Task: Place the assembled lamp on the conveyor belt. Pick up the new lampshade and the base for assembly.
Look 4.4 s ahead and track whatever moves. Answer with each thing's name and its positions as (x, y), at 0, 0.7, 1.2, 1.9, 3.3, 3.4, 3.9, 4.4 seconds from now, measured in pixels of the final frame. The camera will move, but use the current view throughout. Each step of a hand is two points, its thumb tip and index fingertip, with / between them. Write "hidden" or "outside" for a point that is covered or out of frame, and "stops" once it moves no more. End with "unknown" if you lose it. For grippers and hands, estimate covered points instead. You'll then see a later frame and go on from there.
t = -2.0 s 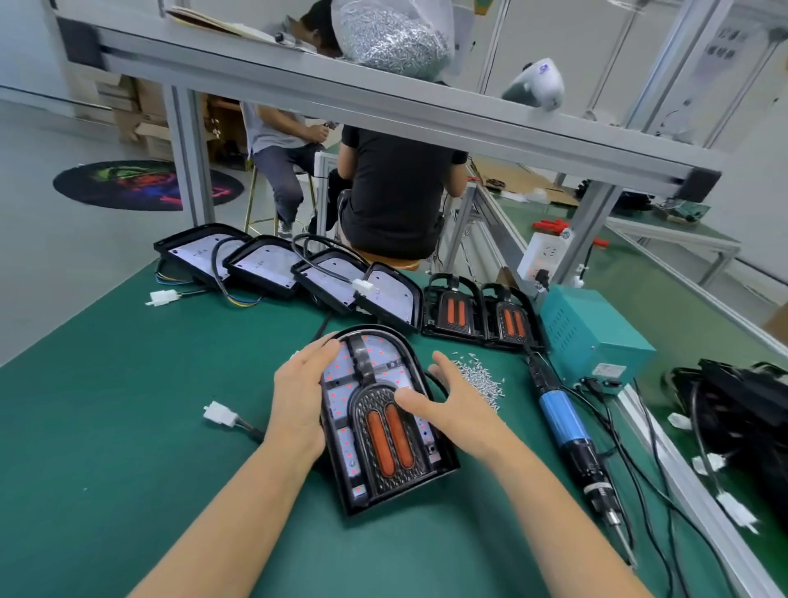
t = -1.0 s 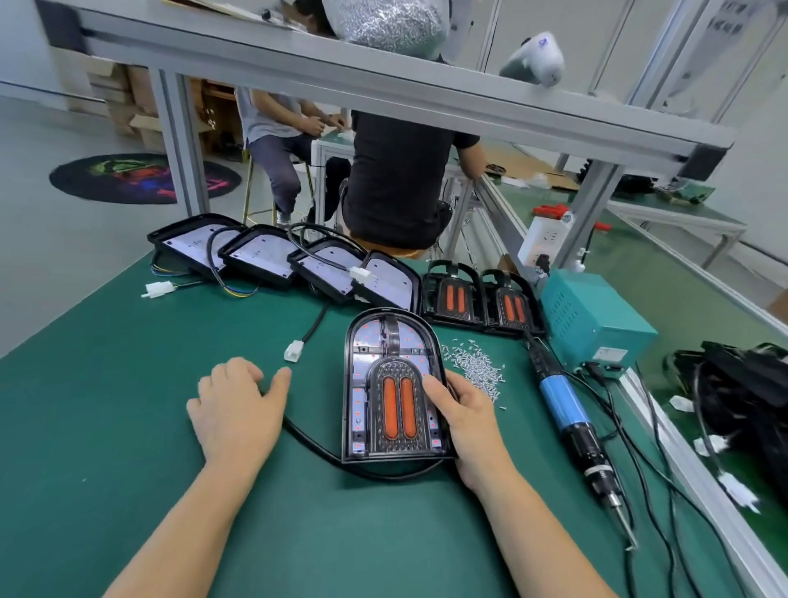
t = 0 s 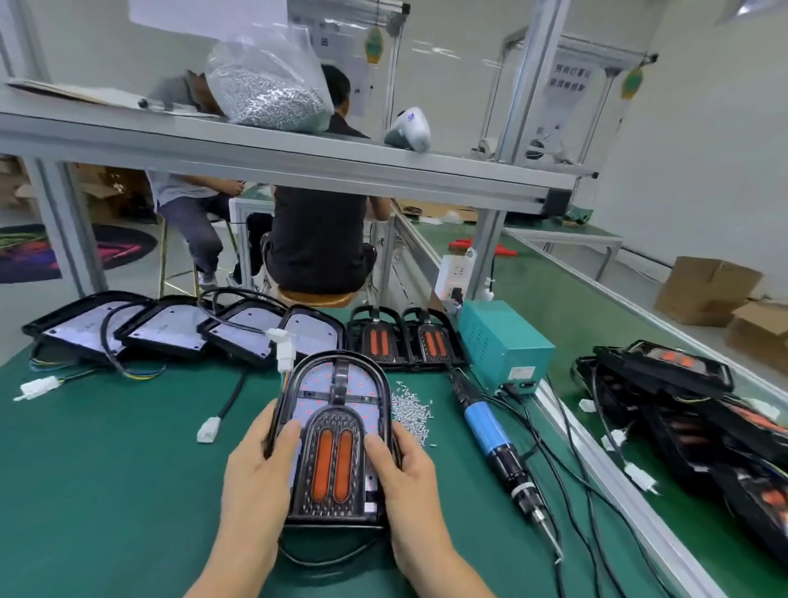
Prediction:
assembled black lamp with orange strips and cable: (335, 441) (649, 383) outside outside (644, 362) stops
left hand: (295, 421)/(306, 395) (577, 345)/(602, 327) (759, 423)/(783, 406) (744, 411)/(741, 356) (537, 381)/(533, 348) (506, 389)/(504, 352) (350, 406)/(347, 367) (230, 339)/(243, 302)
right hand: (362, 437)/(359, 422) (675, 384)/(662, 362) outside outside (593, 344)/(605, 325) (556, 353)/(567, 330) (359, 397)/(371, 365) (308, 368)/(312, 335)

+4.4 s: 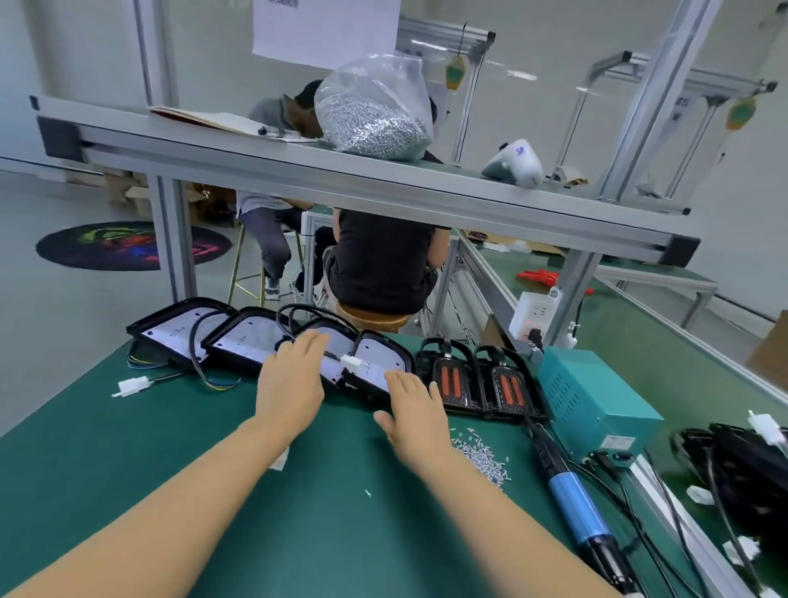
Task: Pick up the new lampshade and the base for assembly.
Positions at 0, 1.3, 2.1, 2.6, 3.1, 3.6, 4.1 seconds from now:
black lamp base with white LED board and cable: (377, 363) (305, 494) (332, 486) (335, 489) (336, 486) (337, 489) (329, 499)
black lampshade with two orange strips: (449, 379) (449, 379) (449, 379) (449, 379) (444, 372) (452, 356) (360, 477)
left hand: (307, 363)/(322, 326) (200, 413)/(206, 405) (281, 489)/(259, 504) (296, 428)/(262, 418) (279, 442)/(281, 442) (279, 456)/(275, 449) (282, 446)/(297, 461)
right hand: (379, 403)/(386, 367) (357, 520)/(348, 547) (432, 524)/(399, 500) (463, 400)/(462, 385) (421, 388)/(466, 382) (433, 372)/(476, 366) (349, 513)/(387, 492)

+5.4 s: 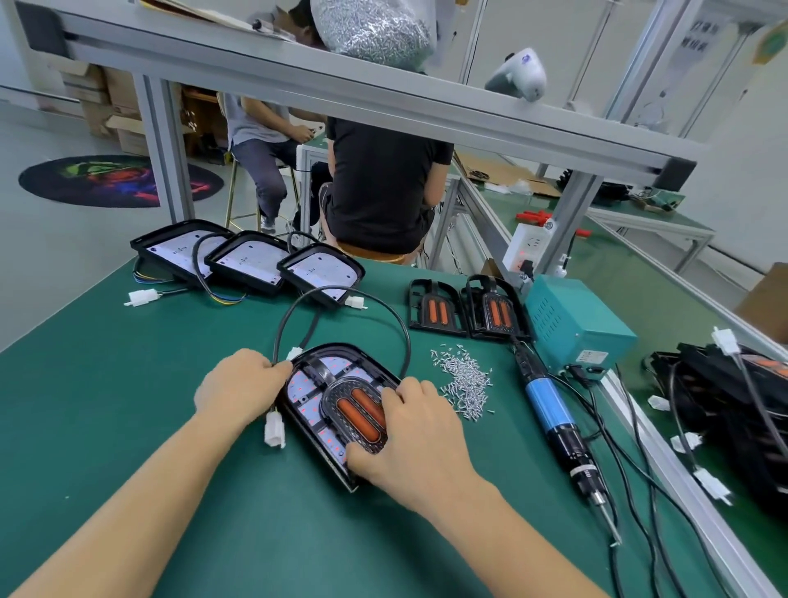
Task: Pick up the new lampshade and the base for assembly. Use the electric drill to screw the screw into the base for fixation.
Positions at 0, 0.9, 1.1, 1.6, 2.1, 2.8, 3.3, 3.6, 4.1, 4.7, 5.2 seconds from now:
black lamp base with white LED board and cable: (339, 411) (355, 407) stops
blue and black electric screwdriver: (548, 404) (545, 399) (545, 398) (543, 396) (547, 394) (652, 312) (597, 281) (586, 284) (647, 292) (681, 297) (680, 304)
small silver screw: hidden hidden hidden hidden hidden hidden (401, 347) (400, 351) (431, 342) (474, 340) (491, 344)
left hand: (283, 364)/(265, 396) (430, 382)/(448, 385) (433, 378)/(448, 385) (434, 365)/(448, 376) (440, 379)/(446, 375) (411, 340)/(418, 333) (395, 360)/(403, 351) (391, 361)/(400, 354) (423, 343)/(432, 333) (473, 344)/(487, 358) (488, 346)/(497, 348)
right hand: (346, 436)/(381, 407) (528, 409)/(548, 398) (527, 407)/(549, 395) (527, 404)/(550, 390) (530, 406)/(550, 399) (620, 277)/(636, 252) (580, 239)/(605, 215) (569, 243)/(593, 219) (631, 249)/(659, 230) (661, 255)/(693, 240) (657, 264)/(689, 249)

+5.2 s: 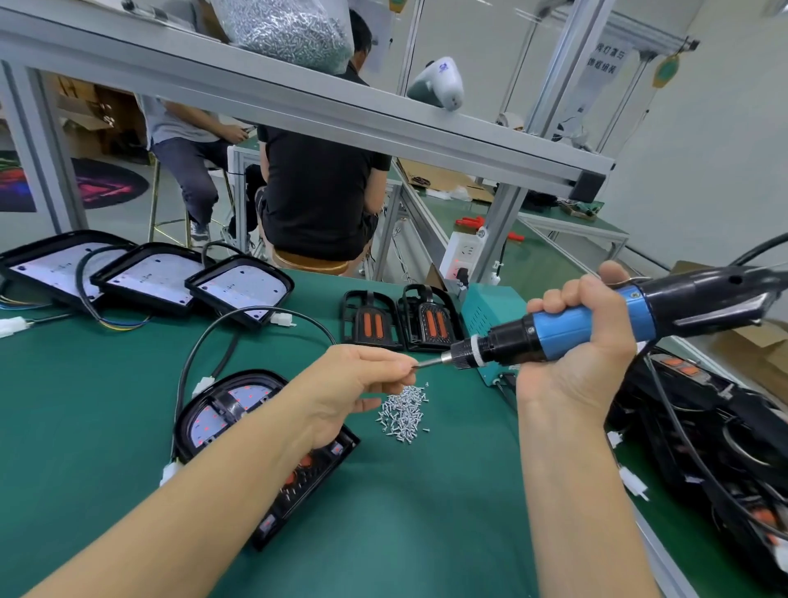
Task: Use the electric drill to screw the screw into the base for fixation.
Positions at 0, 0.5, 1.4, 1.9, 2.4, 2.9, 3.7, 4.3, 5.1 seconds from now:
black lamp base with white LED board and cable: (264, 451) (264, 451) (264, 451) (264, 451) (272, 452) (277, 451) (282, 443) (278, 447) (276, 452)
blue and black electric screwdriver: (587, 324) (575, 319) (550, 317) (541, 322) (461, 352) (433, 357) (397, 354) (406, 363) (544, 379)
small silver screw: (415, 365) (392, 360) (367, 358) (360, 361) (325, 435) (321, 443) hidden hidden hidden
left hand: (413, 367)/(421, 369) (390, 370)/(401, 369) (364, 371)/(378, 362) (361, 372)/(374, 361) (245, 399)/(189, 373) (279, 417)/(215, 360) (286, 409)/(230, 369) (279, 412)/(226, 374) (276, 405)/(221, 378)
right hand: (567, 281)/(596, 265) (558, 272)/(583, 256) (530, 271)/(556, 250) (522, 280)/(548, 259) (431, 326)/(451, 293) (405, 332)/(422, 302) (363, 336)/(383, 324) (372, 341)/(388, 318) (519, 339)/(557, 318)

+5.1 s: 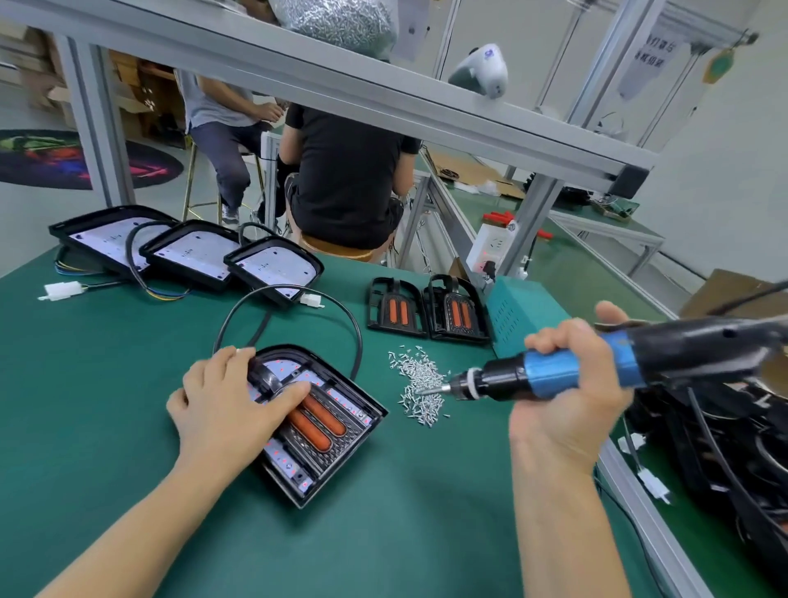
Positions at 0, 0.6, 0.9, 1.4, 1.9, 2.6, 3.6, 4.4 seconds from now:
blue and black electric screwdriver: (575, 367) (595, 396) (589, 397) (601, 399) (569, 372) (510, 298) (490, 300) (376, 299)
small silver screw: hidden hidden hidden hidden (371, 336) (326, 350) (323, 350) (278, 368)
left hand: (307, 378)/(256, 350) (390, 426)/(384, 393) (383, 422)/(385, 393) (388, 402)/(390, 401) (367, 334)/(371, 336) (323, 361)/(328, 344) (321, 362)/(334, 348) (280, 350)/(281, 360)
right hand: (552, 327)/(592, 308) (576, 355)/(614, 337) (569, 356)/(607, 338) (579, 359)/(617, 339) (548, 334)/(586, 313) (489, 255)/(519, 236) (467, 261)/(496, 241) (353, 274)/(372, 259)

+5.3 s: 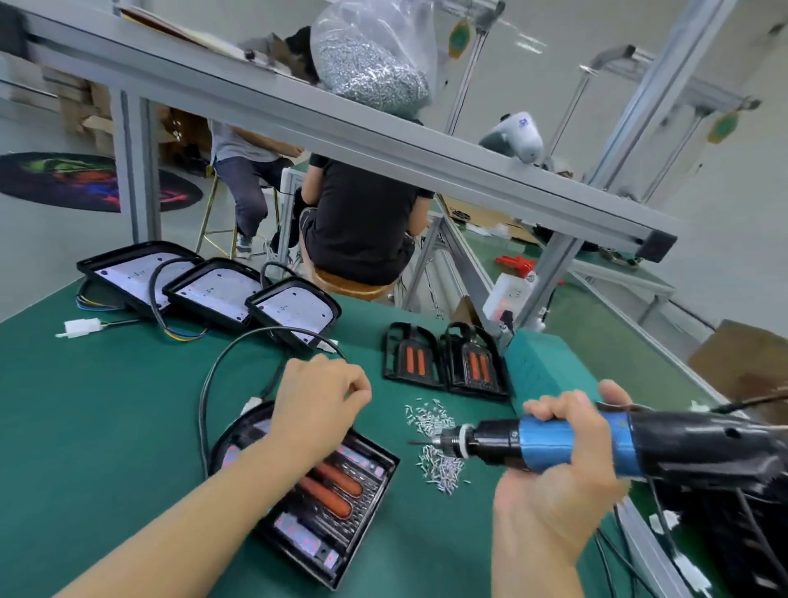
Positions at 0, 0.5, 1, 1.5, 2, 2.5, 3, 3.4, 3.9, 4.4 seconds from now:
blue and black electric screwdriver: (573, 444) (602, 456) (630, 467) (559, 443) (498, 452) (441, 492) (445, 492) (593, 514) (627, 516) (557, 437)
small silver screw: hidden hidden hidden (350, 466) (306, 524) (296, 583) hidden hidden hidden hidden
left hand: (368, 380)/(369, 388) (400, 425)/(412, 439) (425, 425)/(424, 439) (351, 470)/(353, 472) (301, 474)/(300, 492) (306, 483)/(303, 494) (307, 481)/(304, 492) (362, 449)/(359, 459) (405, 431)/(413, 437) (407, 436)/(417, 447)

